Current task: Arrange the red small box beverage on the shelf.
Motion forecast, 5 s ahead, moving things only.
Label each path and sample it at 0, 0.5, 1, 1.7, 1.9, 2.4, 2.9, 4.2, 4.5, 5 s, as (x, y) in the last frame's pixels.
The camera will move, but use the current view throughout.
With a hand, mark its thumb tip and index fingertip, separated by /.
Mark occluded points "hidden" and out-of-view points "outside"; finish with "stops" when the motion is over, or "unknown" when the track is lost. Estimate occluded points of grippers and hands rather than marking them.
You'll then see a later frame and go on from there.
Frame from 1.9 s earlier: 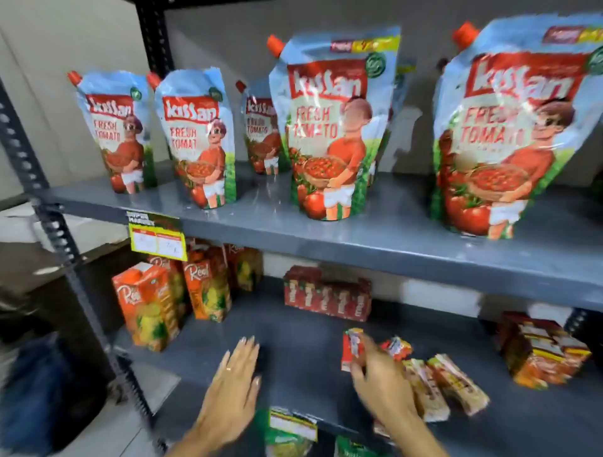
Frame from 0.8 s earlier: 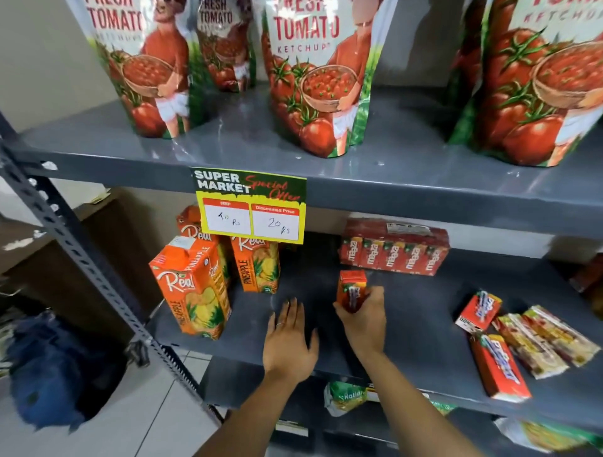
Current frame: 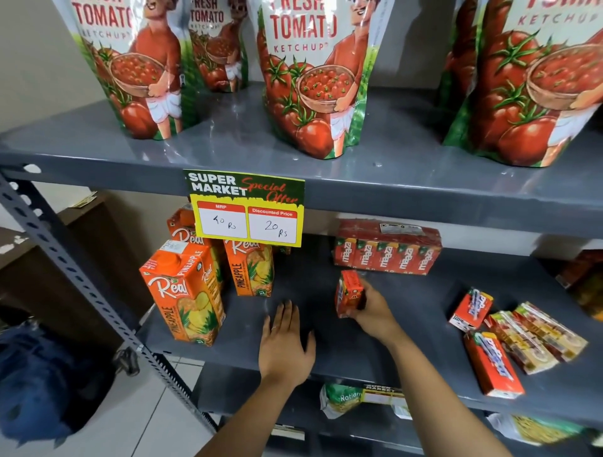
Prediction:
small red Maaza juice box: (471, 309) (471, 309) (461, 320) (377, 286) stops
small red Maaza juice box: (493, 364) (493, 364) (493, 364) (493, 364) (493, 364) (493, 364) (493, 364) (409, 292) stops
right hand: (343, 312)/(347, 280) (322, 307)/(356, 281) (459, 290)/(493, 290) (361, 296)/(385, 265) (373, 307)/(392, 269) (370, 312)/(373, 282) (352, 303)/(383, 293) (389, 306)/(415, 296) (408, 307)/(412, 282) (400, 309)/(409, 286)

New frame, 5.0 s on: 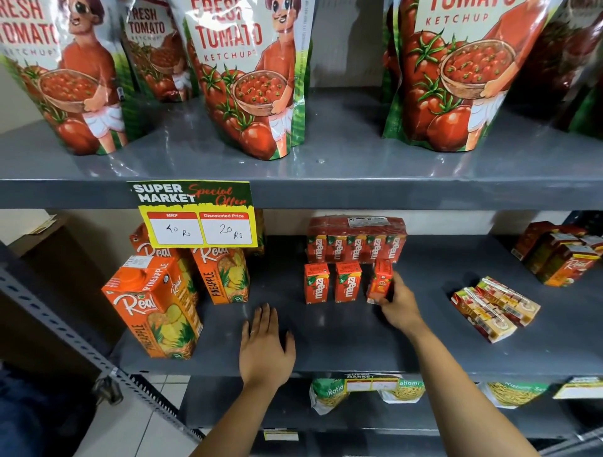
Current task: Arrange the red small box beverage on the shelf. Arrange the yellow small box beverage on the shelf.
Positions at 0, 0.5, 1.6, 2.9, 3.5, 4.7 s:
small yellow Real juice box: (483, 314) (483, 314) outside (599, 303) outside (578, 298)
small yellow Real juice box: (508, 301) (508, 301) (508, 301) (508, 301) (508, 301) outside
left hand: (288, 331)/(271, 311) (288, 331)/(269, 309) (475, 324)/(440, 296) stops
right hand: (373, 298)/(379, 275) (368, 296)/(400, 273) (589, 316)/outside (594, 325)/(593, 295) (598, 295)/outside outside

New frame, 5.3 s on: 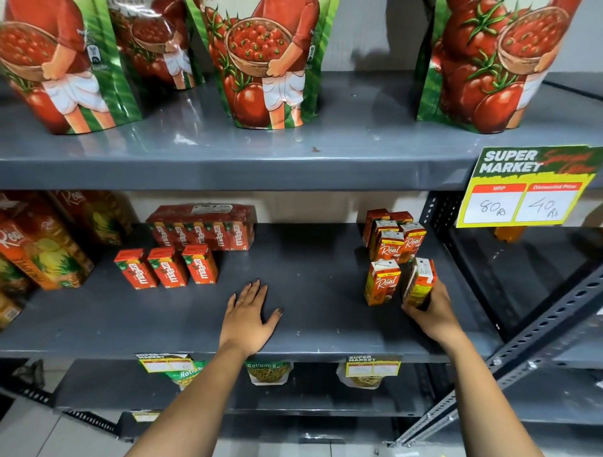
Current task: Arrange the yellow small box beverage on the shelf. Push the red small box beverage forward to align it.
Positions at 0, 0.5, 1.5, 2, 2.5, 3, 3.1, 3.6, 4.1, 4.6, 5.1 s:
small red Maaza juice box: (136, 269) (136, 269) (136, 269) (136, 269) (136, 269) (136, 267) (138, 266) (131, 279) (126, 314) (118, 324) (112, 324)
small red Maaza juice box: (168, 267) (168, 267) (168, 267) (168, 267) (168, 267) (168, 267) (168, 267) (161, 279) (156, 314) (147, 325) (140, 325)
small red Maaza juice box: (200, 264) (200, 264) (200, 264) (200, 264) (200, 264) (190, 264) (185, 265) (183, 277) (184, 312) (177, 323) (169, 325)
small yellow Real juice box: (382, 282) (382, 282) (368, 323) stops
small yellow Real juice box: (419, 282) (415, 279) (398, 323) stops
left hand: (279, 305)/(264, 279) (355, 315)/(339, 280) (390, 363)/(362, 311) (365, 361)/(328, 306) (101, 278)/(94, 271) (114, 247)/(140, 255) (116, 245)/(148, 256) (118, 258)/(147, 267) (112, 293)/(143, 295) (112, 308)/(145, 314) (80, 298)/(105, 296)
right hand: (400, 304)/(414, 276) (398, 299)/(413, 270) (393, 363)/(398, 308) (406, 368)/(445, 306) (227, 282)/(232, 274) (182, 248)/(185, 244) (178, 249)/(182, 245) (173, 260)/(175, 256) (176, 296)/(180, 293) (173, 308)/(171, 306) (183, 303)/(223, 292)

